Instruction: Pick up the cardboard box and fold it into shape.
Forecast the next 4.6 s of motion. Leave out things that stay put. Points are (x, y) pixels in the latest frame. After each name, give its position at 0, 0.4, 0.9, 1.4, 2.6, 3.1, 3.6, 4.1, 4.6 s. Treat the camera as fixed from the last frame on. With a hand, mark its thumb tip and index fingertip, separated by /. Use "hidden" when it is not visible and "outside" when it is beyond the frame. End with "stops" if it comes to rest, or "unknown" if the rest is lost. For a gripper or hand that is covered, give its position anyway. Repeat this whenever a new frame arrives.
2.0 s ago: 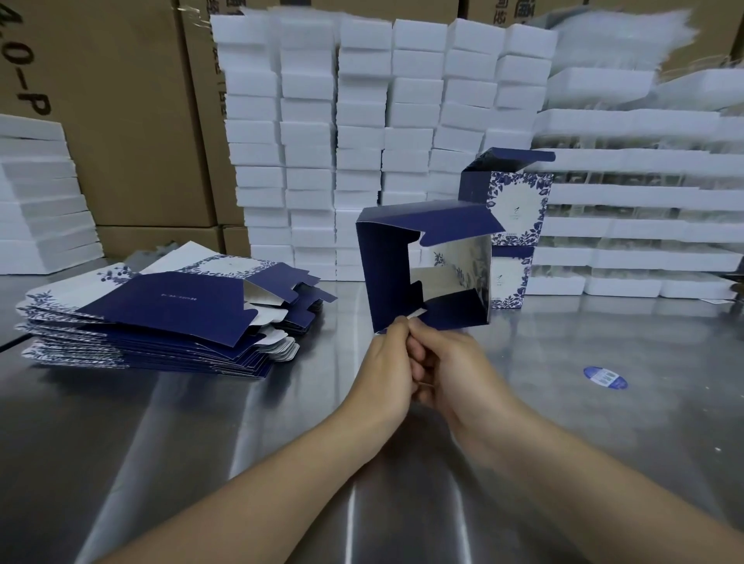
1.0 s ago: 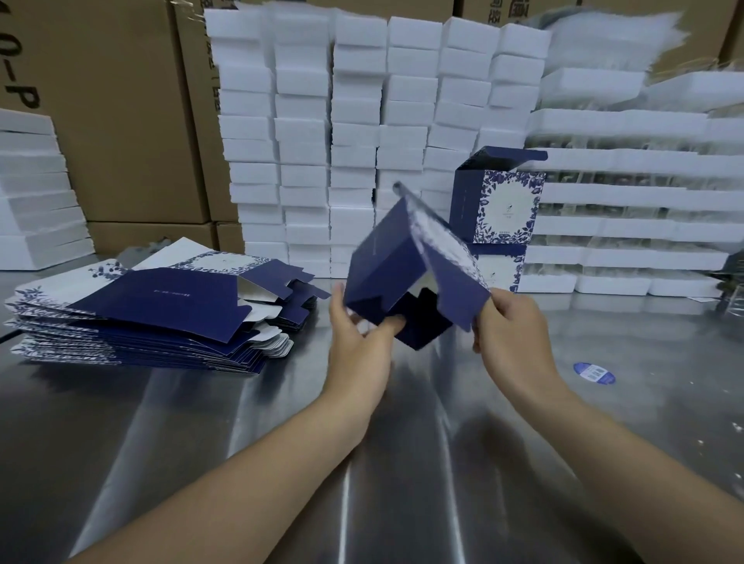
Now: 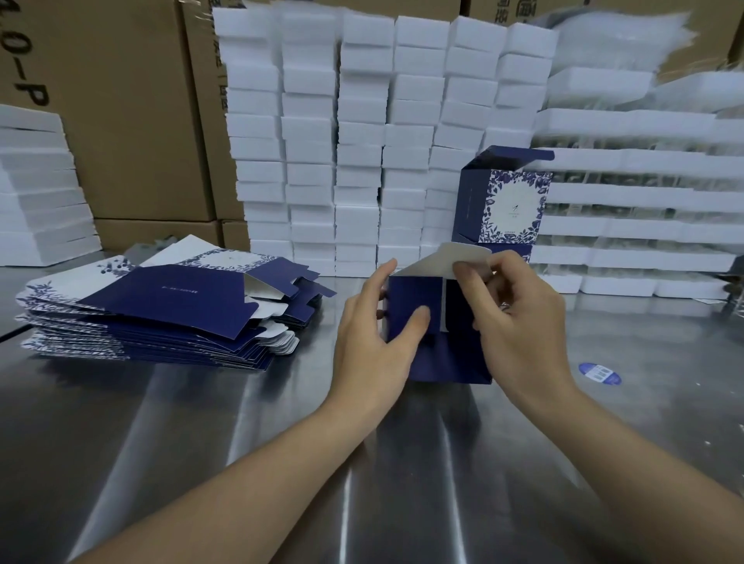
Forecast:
navy floral cardboard box: (439, 320) (445, 322) (426, 297) (428, 272) (458, 253) (418, 243) (407, 235) (414, 242) (440, 266)
left hand: (423, 307)/(398, 261) (422, 307)/(412, 277) (392, 296)/(383, 303) (370, 288)/(371, 306) (402, 295)/(398, 301) (384, 289)/(421, 335) (365, 286)/(414, 299) (381, 298)/(409, 293) (407, 327)/(364, 267)
right hand: (462, 266)/(468, 287) (453, 273)/(470, 283) (460, 284)/(459, 251) (539, 284)/(530, 260) (437, 298)/(415, 319) (401, 301)/(400, 345) (427, 295)/(417, 334) (430, 295)/(425, 326) (493, 268)/(492, 276)

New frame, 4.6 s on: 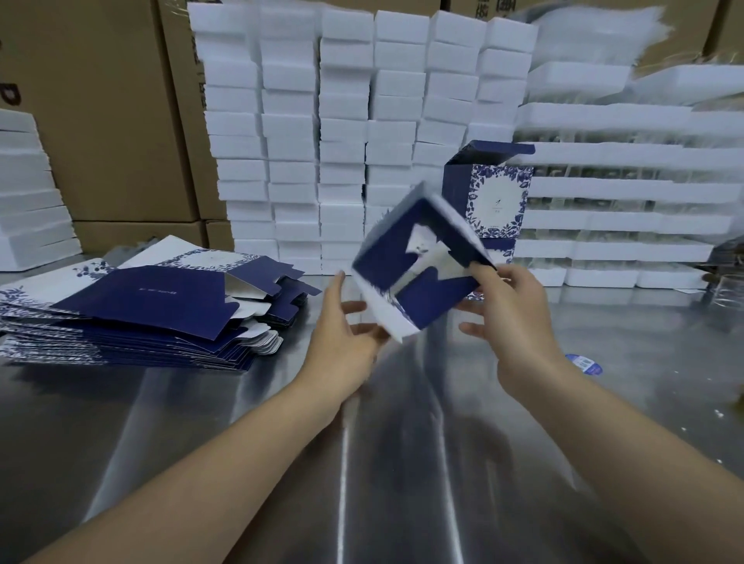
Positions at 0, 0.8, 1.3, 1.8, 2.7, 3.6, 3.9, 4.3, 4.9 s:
navy floral cardboard box: (421, 262) (412, 311) (395, 313) (401, 318) (401, 314) (394, 302) (392, 306) (387, 288) (391, 291)
left hand: (390, 323)/(346, 264) (405, 325)/(373, 250) (387, 328)/(376, 280) (389, 331)/(376, 280) (384, 322)/(359, 290) (370, 310)/(358, 278) (369, 312)/(356, 281) (354, 332)/(357, 275) (385, 307)/(355, 271)
right hand: (474, 262)/(473, 270) (455, 283)/(462, 256) (418, 309)/(429, 274) (431, 311)/(435, 283) (409, 324)/(428, 320) (439, 282)/(422, 327) (440, 283)/(421, 324) (412, 301)/(409, 298) (416, 341)/(430, 288)

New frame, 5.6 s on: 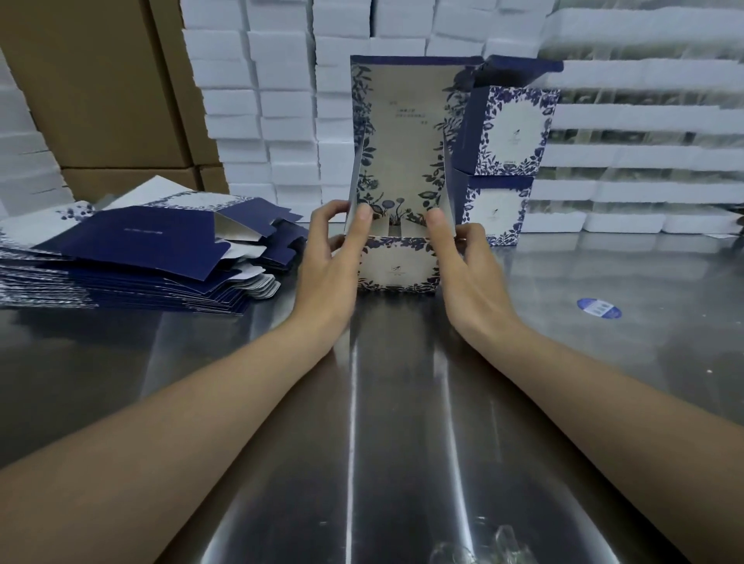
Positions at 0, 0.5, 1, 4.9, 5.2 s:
navy floral cardboard box: (400, 233) (399, 229) (412, 214) (360, 221) (365, 213)
left hand: (369, 204)/(360, 202) (346, 203)/(352, 210) (354, 232)/(352, 202) (346, 246)/(338, 240) (337, 234)/(343, 227)
right hand: (438, 210)/(437, 237) (449, 210)/(439, 250) (470, 207)/(443, 271) (370, 210)/(372, 128) (416, 168)/(400, 110)

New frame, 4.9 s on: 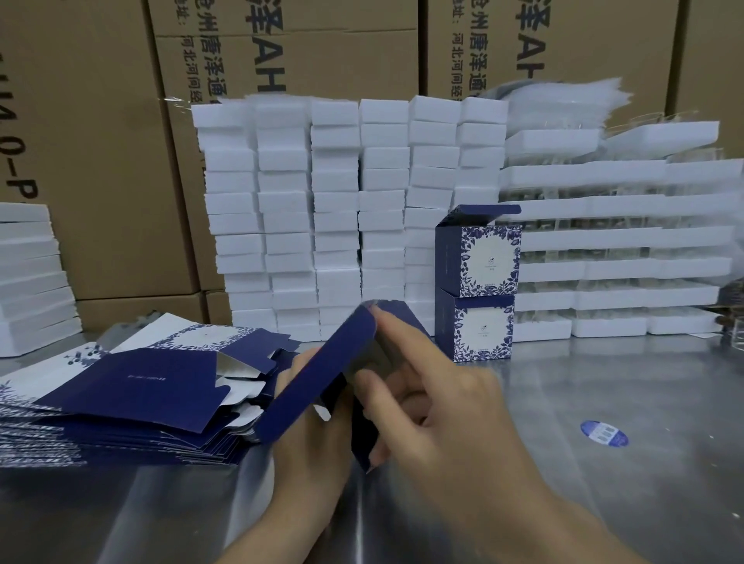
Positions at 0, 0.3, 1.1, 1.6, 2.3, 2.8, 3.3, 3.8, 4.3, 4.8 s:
navy floral cardboard box: (355, 372) (359, 368) (425, 368) (404, 349) (374, 356) (394, 395) (395, 405) (389, 405) (392, 398) (401, 391)
left hand: (342, 385)/(335, 380) (334, 375)/(340, 372) (392, 383)/(358, 323) (385, 388)/(368, 362) (320, 344)/(310, 322) (326, 336)/(355, 332) (382, 371)/(386, 363) (367, 366)/(368, 358) (351, 358)/(353, 359) (374, 403)/(369, 333)
right hand: (362, 381)/(361, 308) (401, 342)/(384, 298) (462, 368)/(462, 377) (422, 372)/(405, 397) (405, 383)/(412, 348) (420, 359)/(424, 312) (402, 384)/(404, 366) (421, 372)/(419, 358) (429, 359)/(425, 363) (420, 396)/(421, 328)

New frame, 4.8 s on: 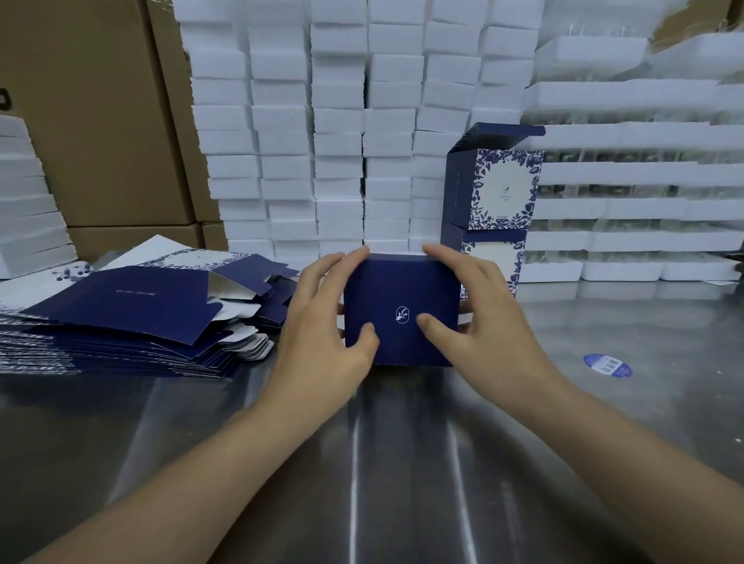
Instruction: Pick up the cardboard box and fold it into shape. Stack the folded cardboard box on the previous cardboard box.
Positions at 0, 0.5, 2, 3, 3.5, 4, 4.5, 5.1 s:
navy floral cardboard box: (401, 310) (391, 306) (394, 311) (375, 304) (390, 302) (406, 268) (429, 281) outside
left hand: (372, 324)/(369, 249) (384, 305)/(388, 288) (359, 291)/(353, 257) (337, 288)/(342, 249) (363, 285)/(379, 220) (388, 304)/(405, 274) (368, 317)/(373, 259) (355, 324)/(378, 289)
right hand: (421, 317)/(427, 244) (411, 304)/(412, 289) (433, 303)/(429, 265) (435, 316)/(403, 269) (369, 373)/(344, 261) (395, 332)/(424, 244) (419, 341)/(473, 254) outside

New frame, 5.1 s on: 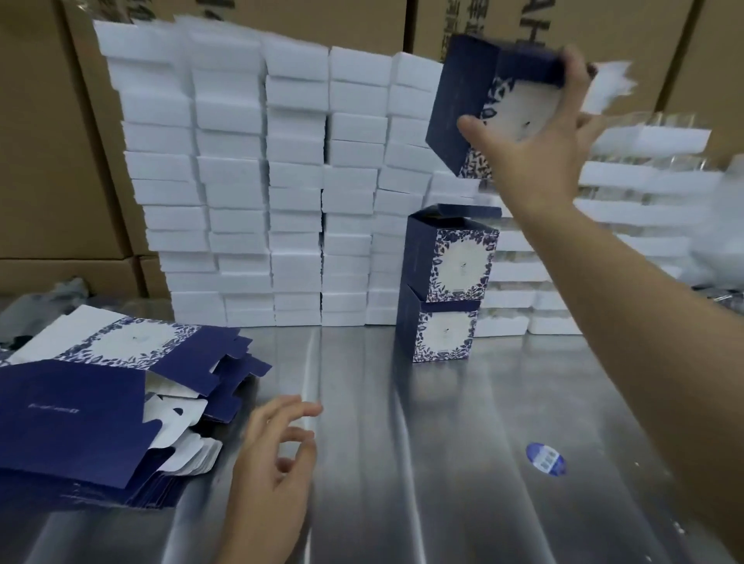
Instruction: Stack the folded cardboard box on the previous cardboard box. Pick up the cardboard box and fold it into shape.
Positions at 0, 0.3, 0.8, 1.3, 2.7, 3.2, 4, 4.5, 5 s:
navy floral cardboard box: (500, 110) (467, 184) stops
flat navy floral cardboard box: (76, 399) (76, 399) (76, 399) (76, 399) (311, 417) (371, 420) (378, 400) (386, 400) (377, 399)
left hand: (310, 439)/(335, 414) (311, 441)/(330, 417) (307, 445)/(330, 420) (284, 397)/(306, 389) (298, 424)/(263, 385) (356, 438)/(329, 372) (401, 444)/(388, 380) (323, 417)/(348, 396) (311, 465)/(358, 403)
right hand: (467, 119)/(563, 48) (433, 194)/(504, 138) (431, 212)/(501, 168) (393, 422)/(395, 398) (401, 464)/(409, 388) (367, 459)/(397, 369) (392, 428)/(387, 421) (437, 411)/(448, 383) (454, 432)/(429, 389)

